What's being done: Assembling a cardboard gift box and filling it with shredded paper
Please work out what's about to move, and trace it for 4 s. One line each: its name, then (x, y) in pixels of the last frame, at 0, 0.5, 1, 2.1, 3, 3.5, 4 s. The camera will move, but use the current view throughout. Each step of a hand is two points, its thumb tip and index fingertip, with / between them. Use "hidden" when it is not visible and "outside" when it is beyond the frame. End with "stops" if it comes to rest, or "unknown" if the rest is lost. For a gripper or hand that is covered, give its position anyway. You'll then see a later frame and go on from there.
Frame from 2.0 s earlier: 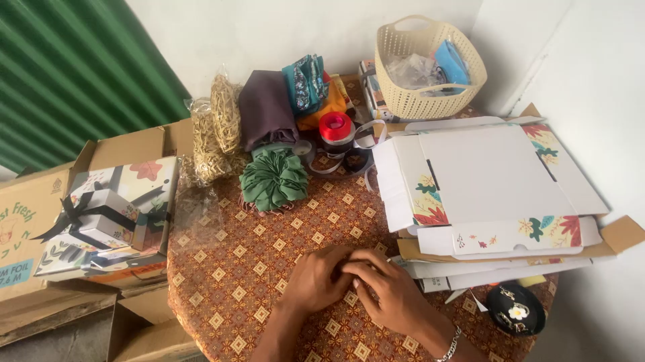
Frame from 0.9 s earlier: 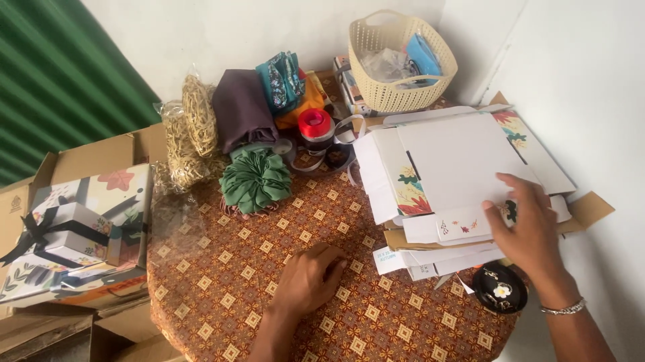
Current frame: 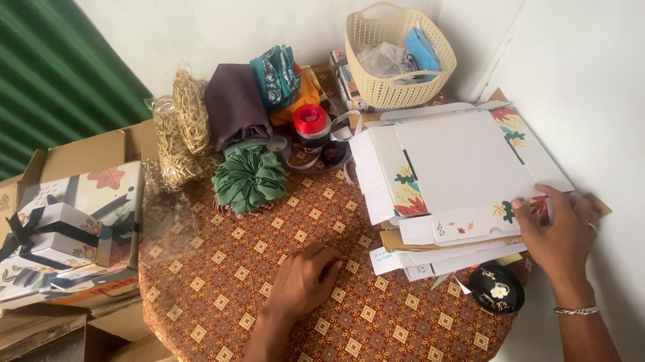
white floral cardboard gift box with brown interior: (459, 169) (459, 169) (459, 169) (457, 172) (472, 164) (475, 149) (475, 140)
right hand: (517, 206)/(536, 190) (496, 218)/(491, 196) (497, 236)/(472, 198) (495, 219)/(439, 210) (540, 190)/(461, 190) (521, 168)/(503, 168) (525, 155)/(525, 173)

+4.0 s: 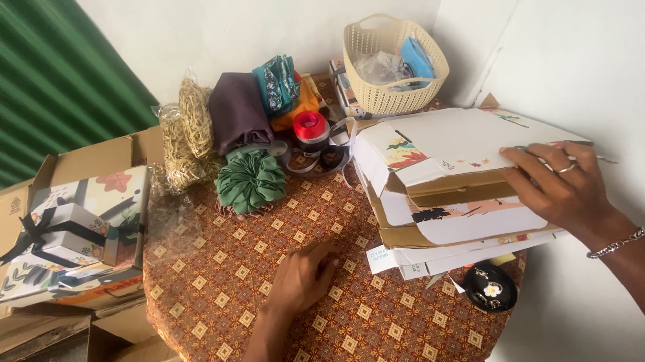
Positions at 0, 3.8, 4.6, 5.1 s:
white floral cardboard gift box with brown interior: (466, 144) (380, 289) (335, 230) (329, 217)
right hand: (512, 157)/(513, 174) (547, 241)/(522, 220) (524, 262)/(531, 229) (492, 300)/(539, 265)

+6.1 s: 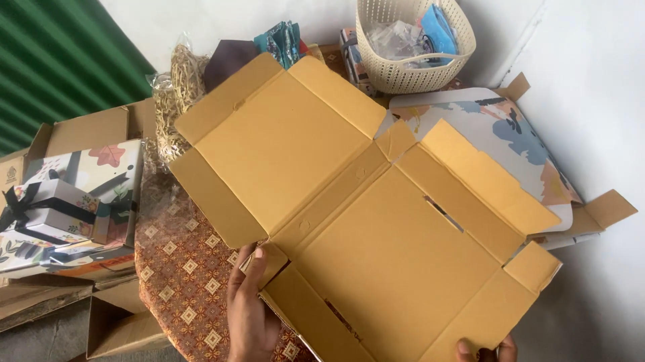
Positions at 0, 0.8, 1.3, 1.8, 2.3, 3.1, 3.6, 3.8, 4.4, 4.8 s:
white floral cardboard gift box with brown interior: (338, 199) (325, 214) (321, 216) (317, 211) (317, 216) stops
left hand: (258, 253)/(254, 240) (245, 215)/(253, 216) (219, 226)/(218, 200) (233, 281)/(214, 234) (218, 282)/(227, 240) (226, 275)/(233, 238) (228, 272)/(242, 239) (229, 269)/(244, 238) (235, 267)/(248, 238) (238, 266)/(244, 239)
right hand: (461, 342)/(496, 321) (453, 332)/(480, 292) (426, 336)/(447, 300) (412, 344)/(407, 316) (446, 288)/(439, 281) (420, 251)/(422, 207) (404, 222)/(404, 189) (393, 226)/(391, 182) (388, 230)/(377, 186) (401, 233)/(398, 190)

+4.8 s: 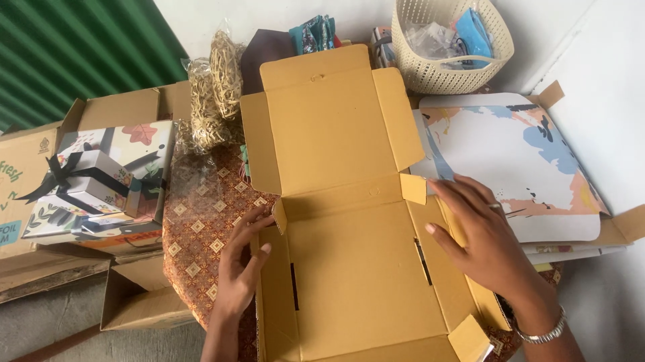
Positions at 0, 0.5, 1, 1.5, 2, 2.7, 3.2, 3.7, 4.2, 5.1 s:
left hand: (268, 245)/(275, 221) (255, 255)/(256, 215) (260, 314)/(258, 271) outside/(267, 314) outside/(261, 316) outside/(264, 327) outside/(256, 294) (267, 343)/(243, 296) (302, 361)/(265, 348) (272, 320)/(258, 286)
right hand: (431, 227)/(431, 184) (484, 309)/(476, 293) (497, 322)/(476, 311) (509, 342)/(470, 316) (486, 344)/(467, 317) (451, 352)/(458, 326) (448, 337)/(452, 324) (453, 335)/(451, 319) (446, 338)/(447, 322) (444, 304)/(443, 279)

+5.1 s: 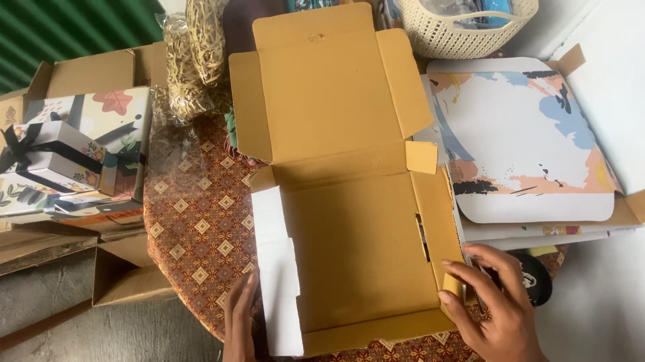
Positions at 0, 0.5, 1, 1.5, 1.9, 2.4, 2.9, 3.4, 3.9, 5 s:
left hand: (264, 305)/(250, 268) (230, 232)/(240, 193) (249, 189)/(267, 178) (269, 196)/(266, 170) (258, 192)/(269, 171) (269, 195)/(275, 191) (278, 193)/(276, 196) (285, 194)/(262, 177) (289, 195)/(270, 173) (295, 213)/(265, 172)
right hand: (448, 291)/(447, 264) (438, 264)/(453, 206) (429, 221)/(446, 171) (443, 211)/(454, 148) (457, 211)/(442, 154) (449, 211)/(450, 148) (453, 209)/(427, 176) (454, 210)/(433, 175) (438, 212)/(439, 169) (429, 229)/(423, 175)

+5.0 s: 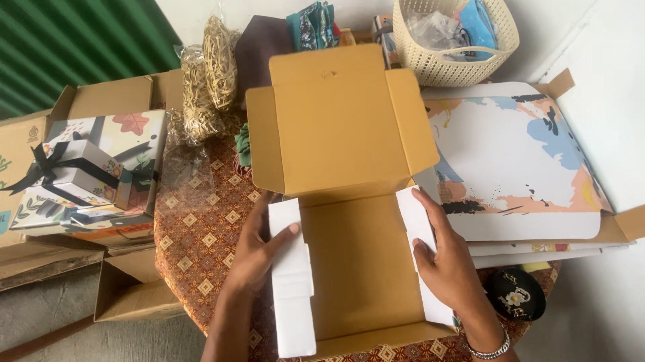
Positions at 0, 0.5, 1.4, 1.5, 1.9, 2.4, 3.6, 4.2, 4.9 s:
white floral cardboard gift box with brown interior: (349, 197) (345, 195) (348, 194) (349, 193) (352, 192) (353, 189) (359, 186) (367, 176) (369, 174)
left hand: (296, 226)/(268, 189) (310, 226)/(293, 197) (297, 233)/(293, 194) (304, 231)/(285, 207) (305, 261)/(278, 205) (290, 264)/(279, 208) (298, 269)/(279, 200) (311, 277)/(305, 234) (307, 265)/(297, 230)
right hand: (421, 243)/(414, 192) (421, 242)/(412, 194) (429, 244)/(417, 196) (429, 243)/(422, 196) (434, 245)/(423, 196) (440, 247)/(425, 202) (438, 263)/(448, 207) (444, 258)/(464, 208) (443, 256)/(461, 208)

